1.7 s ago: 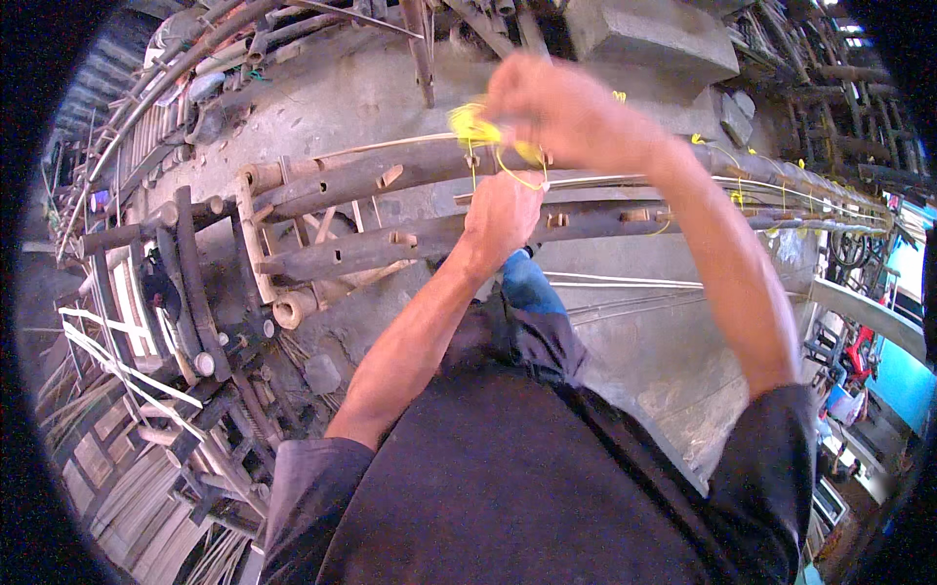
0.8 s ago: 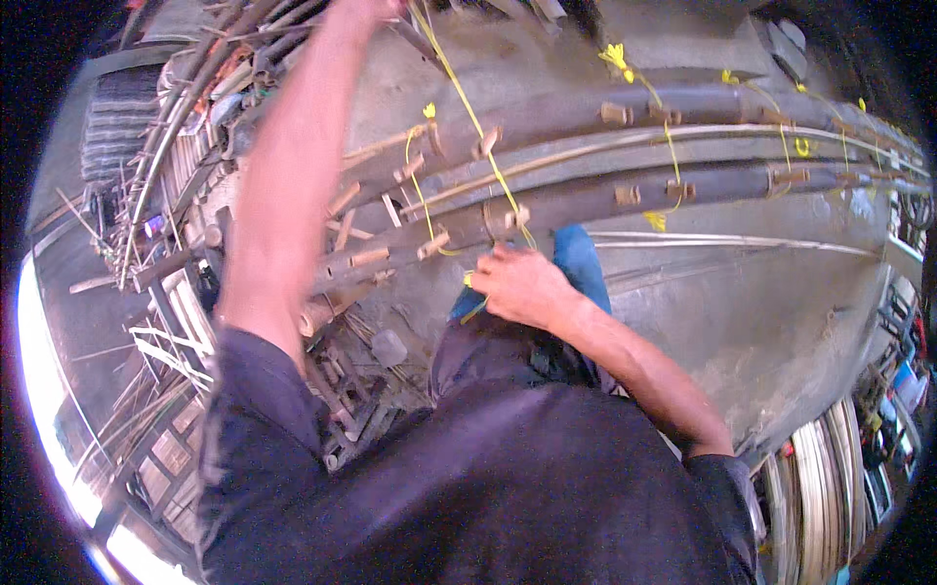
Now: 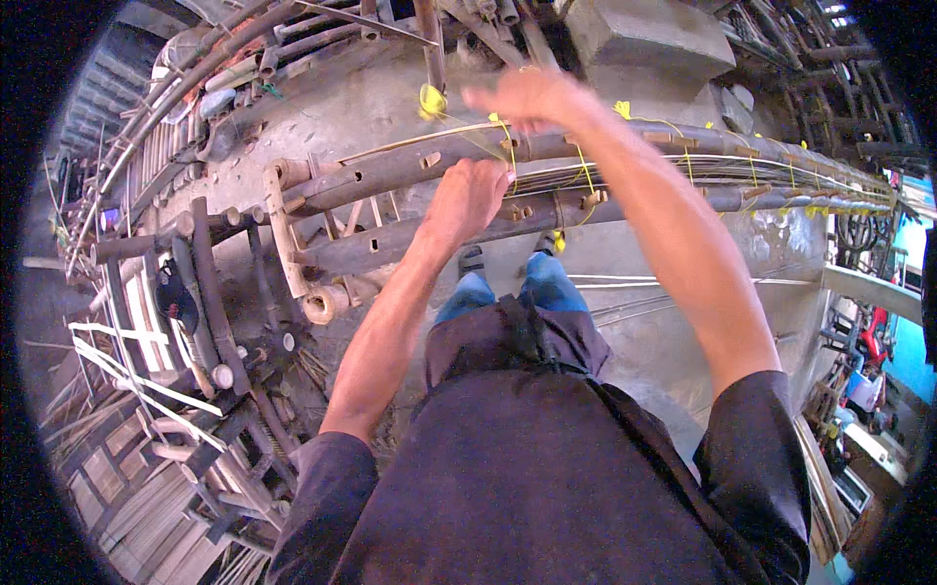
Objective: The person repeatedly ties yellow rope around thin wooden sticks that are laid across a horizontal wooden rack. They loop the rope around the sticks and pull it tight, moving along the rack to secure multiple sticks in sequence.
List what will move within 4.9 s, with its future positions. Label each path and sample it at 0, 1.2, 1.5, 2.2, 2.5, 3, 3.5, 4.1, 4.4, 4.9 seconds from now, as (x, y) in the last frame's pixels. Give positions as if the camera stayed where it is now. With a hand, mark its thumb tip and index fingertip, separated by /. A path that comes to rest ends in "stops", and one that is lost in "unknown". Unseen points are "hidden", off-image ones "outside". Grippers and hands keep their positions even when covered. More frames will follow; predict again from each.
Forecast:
yellow rope: (490, 142) (451, 238) (506, 86) (509, 126) (511, 199) (496, 171) hidden hidden hidden hidden
long thin bamboo strip: hidden hidden hidden hidden hidden hidden (799, 331) (662, 317) (662, 324) (776, 329)
left hand: (515, 178)/(502, 179) (505, 183)/(495, 184) (499, 179)/(489, 184) (503, 182)/(491, 186) (509, 171)/(502, 182) (482, 41)/(485, 54) (636, 63)/(623, 60) (802, 218)/(805, 207) (792, 223)/(794, 212) (737, 312)/(741, 297)
right hand: (476, 105)/(509, 116) (479, 212)/(485, 228) (494, 91)/(499, 89) (496, 42)/(497, 31) (473, 282)/(469, 269) (479, 308)/(470, 291) (711, 310)/(728, 294) (666, 317)/(661, 321) (673, 322)/(668, 324) (815, 324)/(811, 323)

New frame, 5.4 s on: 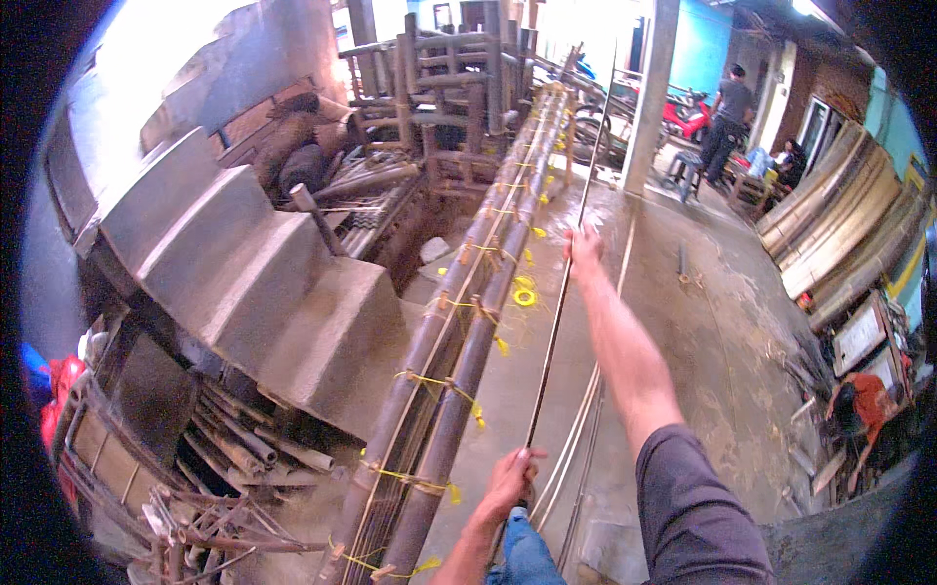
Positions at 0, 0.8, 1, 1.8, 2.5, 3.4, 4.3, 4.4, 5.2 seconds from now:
long thin bamboo strip: (564, 285) (467, 336) (479, 327) (479, 327) (479, 327) (562, 113) (578, 76) (582, 79) (574, 104)
left hand: (525, 451)/(543, 457) (353, 557)/(352, 544) outside (708, 133)/(708, 132) (627, 159)/(629, 164) (566, 100)/(563, 102) (593, 81)/(589, 84) (588, 87)/(588, 92) (582, 96)/(580, 98)
right hand: (574, 232)/(577, 218) (485, 338)/(488, 331) (580, 485)/(584, 487) (651, 208)/(651, 209) (638, 253)/(638, 259) (590, 110)/(589, 111) (599, 65)/(599, 66) (599, 62)/(601, 66) (604, 108)/(601, 112)

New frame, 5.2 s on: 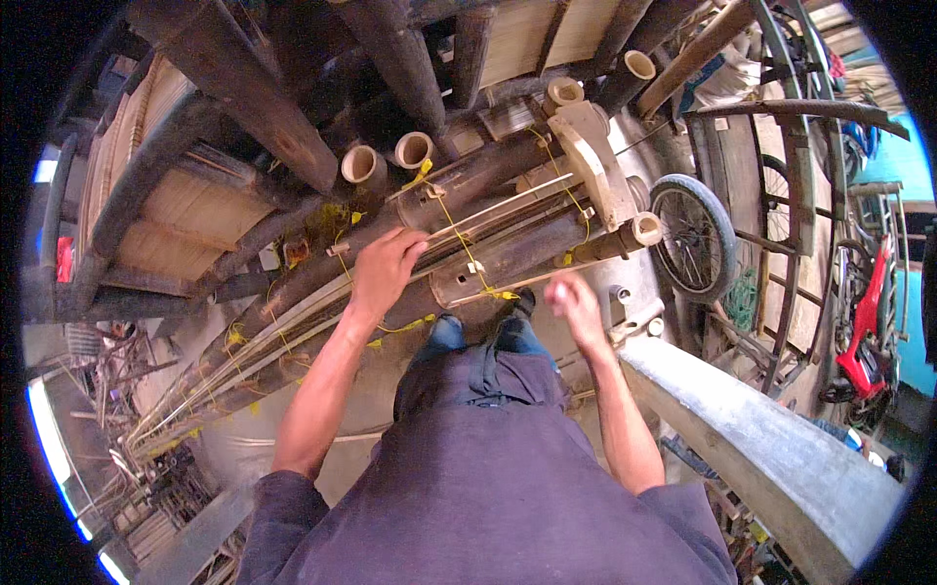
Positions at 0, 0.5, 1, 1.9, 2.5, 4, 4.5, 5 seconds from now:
long thin bamboo strip: (329, 295) (342, 303) (318, 317) (358, 290) (378, 259) (270, 340) (281, 353) (281, 353)
yellow rope: (457, 234) (502, 276) (453, 189) (469, 248) (462, 214) stops
yellow rope: (568, 190) (568, 190) (568, 190) (568, 190) (540, 157) (435, 214) (435, 214) hidden
yellow rope: (344, 263) (344, 263) (344, 263) (344, 263) (344, 263) (322, 267) (366, 291) (366, 274)
left hand: (426, 248)/(424, 241) (459, 245)/(456, 237) (465, 246)/(461, 245) (442, 139)/(432, 144) (578, 205)/(565, 209) (382, 276)/(380, 276) (339, 194)/(352, 208) (306, 224)/(313, 215)
right hand: (554, 288)/(552, 277) (519, 308)/(514, 307) (412, 204)/(401, 191) (560, 300)/(567, 274) (515, 115)/(499, 102) (302, 238)/(307, 224) (385, 368)/(383, 364) (366, 281)/(366, 276)

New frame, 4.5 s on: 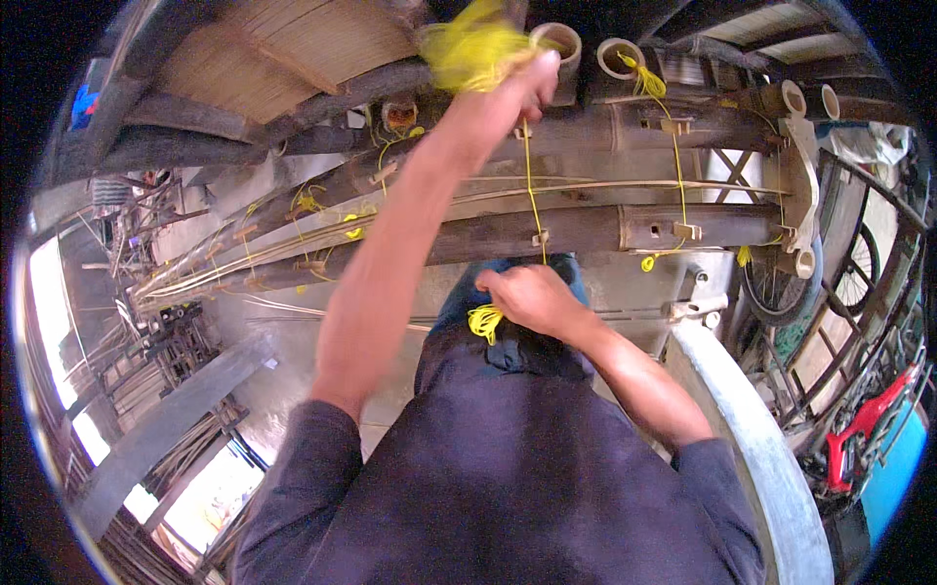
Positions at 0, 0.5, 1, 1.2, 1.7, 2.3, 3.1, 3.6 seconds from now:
long thin bamboo strip: (344, 225) (344, 225) (343, 230) (326, 228) (287, 241) (292, 236) (303, 239) (265, 249)
yellow rope: (531, 197) (540, 179) stops
yellow rope: (384, 168) (384, 168) (361, 251) (328, 175) (410, 219) (292, 242) stops
left hand: (543, 69)/(548, 92) (470, 87)/(474, 80) (400, 207)/(401, 195) (416, 208)/(408, 207) (385, 193)/(401, 193) (341, 113)/(356, 111) (232, 232)/(241, 228) (252, 240)/(259, 234)
right hand: (503, 289)/(501, 284) (535, 185)/(534, 179) (374, 268)/(381, 264) (258, 188)/(285, 167) (387, 293)/(383, 285) (578, 174)/(598, 175) (604, 198)/(625, 184) (418, 303)/(422, 294)

